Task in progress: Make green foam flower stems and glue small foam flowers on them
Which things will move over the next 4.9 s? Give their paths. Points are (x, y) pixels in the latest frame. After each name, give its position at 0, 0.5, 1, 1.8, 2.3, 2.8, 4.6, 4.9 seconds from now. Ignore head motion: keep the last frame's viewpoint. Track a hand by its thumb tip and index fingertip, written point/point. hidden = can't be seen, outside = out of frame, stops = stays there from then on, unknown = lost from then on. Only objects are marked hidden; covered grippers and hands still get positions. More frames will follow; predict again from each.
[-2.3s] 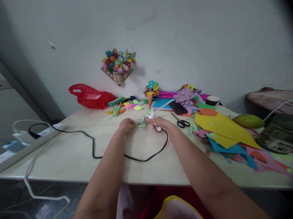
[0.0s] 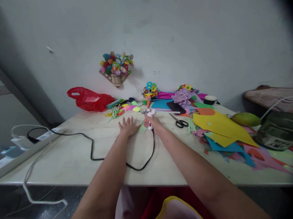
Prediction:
light green strip: (142, 127) (142, 128) (142, 128) (143, 128) (143, 128) (144, 126) (143, 133) (142, 134)
left hand: (140, 125)/(132, 118) (138, 124)/(135, 118) (139, 123)/(137, 119) (140, 124)/(136, 118) (144, 126)/(142, 121) (147, 128)/(143, 122) (148, 128)/(144, 127) (148, 126)/(143, 126)

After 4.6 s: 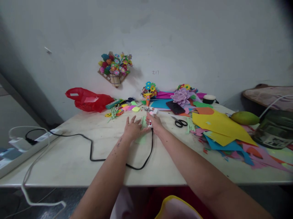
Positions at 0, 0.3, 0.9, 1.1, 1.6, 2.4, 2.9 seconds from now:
light green strip: (142, 133) (141, 134) (141, 137) (140, 138) (140, 140) (140, 142) (139, 142)

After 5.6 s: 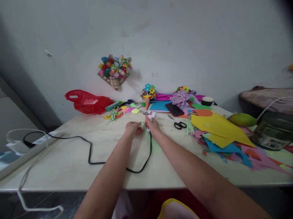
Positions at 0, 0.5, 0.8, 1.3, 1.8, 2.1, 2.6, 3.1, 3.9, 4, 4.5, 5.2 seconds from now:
white hot glue gun: hidden (150, 116) (153, 114) (144, 114) (133, 120) (125, 124) (124, 120) stops
light green strip: (152, 140) (152, 141) (141, 129) (110, 105) (138, 102) (141, 103) (154, 106) (143, 113) (149, 109) stops
black smartphone: (174, 109) (174, 109) (174, 109) (174, 109) (174, 109) (174, 109) (174, 109) (174, 109) (170, 105) (170, 105) (171, 108) (173, 109)
left hand: (142, 123)/(139, 122) (146, 128)/(144, 129) (134, 122)/(133, 122) (104, 112)/(105, 113) (129, 107)/(131, 108) (133, 108)/(136, 108) (145, 111)/(147, 111) (136, 110)/(136, 113) (143, 110)/(143, 111) stops

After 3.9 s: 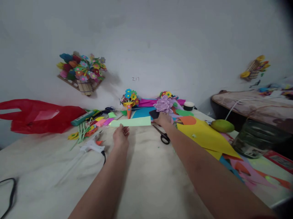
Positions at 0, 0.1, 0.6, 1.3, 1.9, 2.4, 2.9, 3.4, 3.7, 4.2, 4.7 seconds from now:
light green strip: (130, 122) (131, 122) (130, 122) (130, 123) (136, 132) (137, 134) (136, 134) (131, 126) (130, 127) (135, 130) (133, 130)
left hand: (122, 125)/(123, 125) (123, 125)/(124, 125) (121, 125)/(122, 126) (122, 125)/(123, 126) (129, 132)/(127, 134) (130, 134)/(127, 138) (130, 134)/(127, 138) (122, 133)/(122, 133) (122, 134)/(122, 135) (131, 136)/(130, 138) (127, 135)/(125, 140)
right hand: (154, 120)/(161, 114) (155, 120)/(160, 114) (153, 115)/(159, 112) (163, 112)/(165, 114) (165, 127)/(164, 121) (158, 127)/(162, 121) unknown

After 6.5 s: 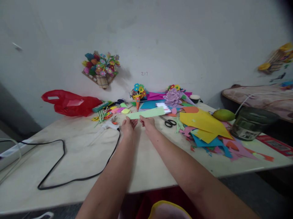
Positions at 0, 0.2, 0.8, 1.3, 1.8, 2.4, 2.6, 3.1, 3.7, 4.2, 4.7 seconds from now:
light green strip: (146, 114) (146, 114) (145, 114) (142, 114) (140, 114) (138, 114) (136, 114) (132, 114) (126, 115) stops
left hand: (127, 116)/(130, 117) (126, 115)/(129, 116) (132, 115)/(133, 117) (134, 116)/(133, 118) (134, 115)/(135, 118) (135, 115)/(135, 118) (134, 115)/(133, 118) (134, 115)/(134, 118) (134, 115)/(134, 118) (130, 113)/(131, 118) (119, 114)/(120, 117)

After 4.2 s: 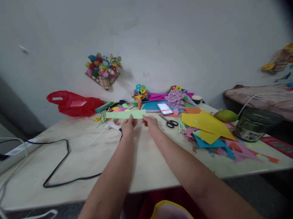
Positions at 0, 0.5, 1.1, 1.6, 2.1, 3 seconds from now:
light green strip: (126, 114) (126, 114) (136, 110) (129, 113) (133, 112) (129, 114)
left hand: (132, 114)/(133, 118) (121, 115)/(122, 117) (115, 117)/(120, 117) (132, 114)/(132, 117) (118, 114)/(121, 116) (139, 116)/(139, 120)
right hand: (143, 116)/(144, 120) (144, 115)/(145, 119) (152, 112)/(153, 115) (145, 114)/(146, 118) (150, 112)/(151, 116) (146, 114)/(147, 118)

